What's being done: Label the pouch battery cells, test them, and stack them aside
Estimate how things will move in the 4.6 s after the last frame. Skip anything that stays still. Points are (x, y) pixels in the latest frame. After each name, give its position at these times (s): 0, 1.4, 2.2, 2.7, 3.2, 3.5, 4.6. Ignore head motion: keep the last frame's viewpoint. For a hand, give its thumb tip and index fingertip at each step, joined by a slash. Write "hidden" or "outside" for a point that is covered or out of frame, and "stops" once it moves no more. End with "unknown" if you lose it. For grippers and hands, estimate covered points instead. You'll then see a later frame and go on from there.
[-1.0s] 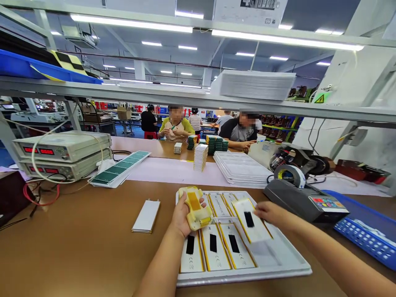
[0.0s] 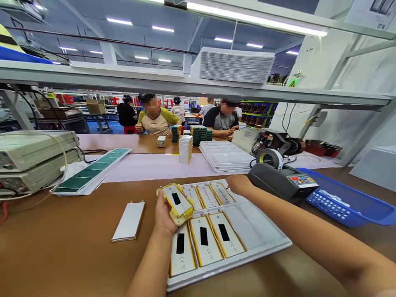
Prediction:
yellow plastic jig: (177, 210) (174, 207) (173, 209) (171, 212) (133, 210) (134, 216) (165, 199)
thin black pick tool: hidden hidden (221, 198) (222, 204) (224, 203) (224, 203) (232, 206)
left hand: (164, 189)/(178, 188) (156, 190)/(172, 183) (174, 197)/(176, 188) (166, 196)/(170, 188) (143, 208)/(130, 192) (141, 215)/(129, 196) (170, 193)/(160, 182)
right hand: (230, 187)/(228, 186) (249, 128)/(245, 135) (221, 192)/(223, 197) (225, 198)/(223, 202) (226, 197)/(223, 200) (226, 197)/(223, 200) (235, 201)/(235, 205)

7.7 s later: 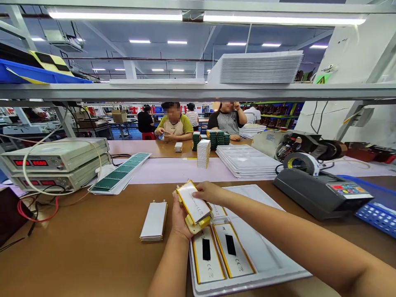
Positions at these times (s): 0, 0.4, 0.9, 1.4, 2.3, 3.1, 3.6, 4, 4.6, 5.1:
yellow plastic jig: (197, 218) (190, 211) (190, 211) (185, 208) (160, 211) (184, 189) (203, 205) (201, 219) (189, 210) (188, 211)
white pouch cell with black tape: (232, 247) (232, 247) (232, 247) (232, 247) (245, 207) (242, 208) (233, 200) (200, 205) (187, 199) (187, 201)
white pouch cell with yellow edges: (193, 202) (189, 198) (190, 199) (185, 198) hidden hidden hidden hidden hidden hidden
thin black pick tool: hidden (239, 222) (246, 238) hidden hidden hidden hidden hidden hidden hidden
left hand: (178, 193)/(195, 189) (171, 191)/(189, 185) (190, 198)/(191, 188) (184, 196)/(185, 187) (165, 213)/(159, 196) (186, 184)/(182, 183) (192, 191)/(208, 189) (185, 191)/(202, 189) (174, 190)/(187, 188) (173, 191)/(186, 190)
right hand: (192, 194)/(194, 197) (242, 216)/(245, 221) (249, 233)/(252, 238) (232, 235)/(240, 239) (249, 202)/(254, 206) (247, 204)/(252, 208) (238, 196)/(238, 202) (204, 197)/(209, 198) (225, 197)/(223, 195) (222, 197)/(221, 197)

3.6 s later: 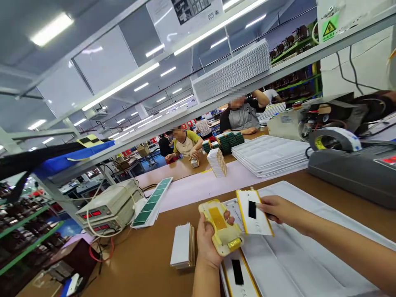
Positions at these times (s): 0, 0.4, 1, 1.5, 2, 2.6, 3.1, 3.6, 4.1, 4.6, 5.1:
yellow plastic jig: (220, 225) (222, 241) (211, 231) (212, 232) (212, 236) (209, 236) (205, 235) (195, 241) (180, 233) (183, 241) hidden
white pouch cell with black tape: (254, 212) (218, 225) (208, 221) (208, 222) (208, 224) hidden hidden hidden hidden hidden hidden
white pouch cell with black tape: (239, 273) (239, 273) (239, 273) (239, 273) (239, 273) (239, 273) (239, 273) (259, 241) (266, 234) (266, 229) (264, 226)
white pouch cell with yellow edges: (241, 216) (241, 216) (241, 216) (241, 216) (221, 197) (207, 221) (204, 221) (193, 224) hidden hidden hidden
thin black pick tool: hidden hidden hidden hidden hidden (251, 251) (257, 269) hidden hidden hidden hidden
left hand: (205, 213)/(221, 208) (200, 215)/(215, 208) (192, 215)/(204, 209) (193, 215)/(205, 211) (192, 216)/(205, 210) (185, 220)/(202, 208) (189, 219)/(199, 209) (183, 224)/(186, 211) (187, 232)/(177, 216) (190, 241)/(179, 222) unknown
right hand: (254, 207)/(258, 213) (221, 216)/(226, 216) (249, 207)/(247, 205) (245, 209)/(245, 208) (221, 197)/(224, 202) (254, 240)/(258, 245) (257, 263)/(260, 268) (252, 237)/(264, 242) (264, 227)/(275, 234) (267, 223)/(274, 229) (266, 222)/(270, 226)

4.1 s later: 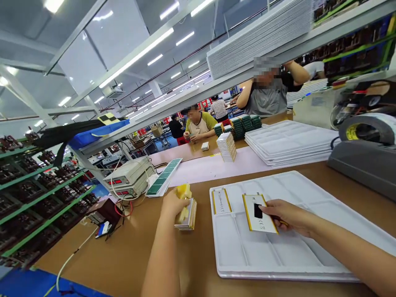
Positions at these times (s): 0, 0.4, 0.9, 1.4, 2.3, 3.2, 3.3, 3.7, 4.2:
yellow plastic jig: (183, 203) (186, 209) hidden hidden (187, 214) (214, 207) (221, 212) (213, 211) (206, 213)
white pouch cell with black tape: (259, 213) (261, 208) (261, 206) (260, 203) (262, 213) (261, 216) (262, 216) (240, 199) (211, 200)
right hand: (258, 207)/(267, 214) (261, 204)/(267, 210) (262, 203)/(264, 207) (262, 200)/(263, 202) (261, 208)/(267, 216) (260, 211)/(266, 217) (258, 211)/(264, 217) (238, 194)/(240, 197) (222, 188)/(231, 191)

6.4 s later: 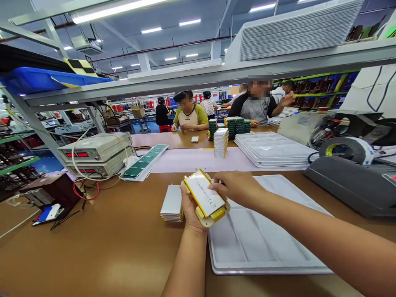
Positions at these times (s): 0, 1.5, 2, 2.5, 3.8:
yellow plastic jig: (207, 206) (171, 178) (174, 193) (180, 182) (233, 220)
white plastic compartment tray: (266, 219) (266, 219) (266, 219) (264, 215) (268, 185)
thin black pick tool: hidden (273, 205) (274, 205) (290, 195) (306, 175)
left hand: (183, 186)/(203, 178) (182, 175)/(176, 169) (183, 193)/(174, 181) (192, 181)/(181, 171) (238, 232)/(224, 210)
right hand: (211, 185)/(217, 190) (276, 207)/(270, 205) (277, 207)/(273, 207) (299, 200)/(290, 199) (313, 176)/(307, 181)

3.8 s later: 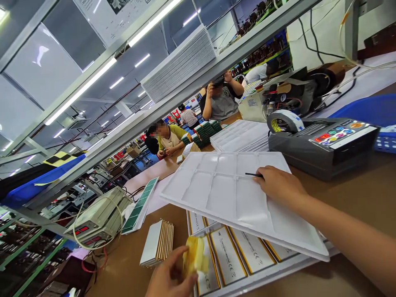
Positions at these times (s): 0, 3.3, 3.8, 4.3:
white plastic compartment tray: (238, 191) hidden (162, 73) (159, 70)

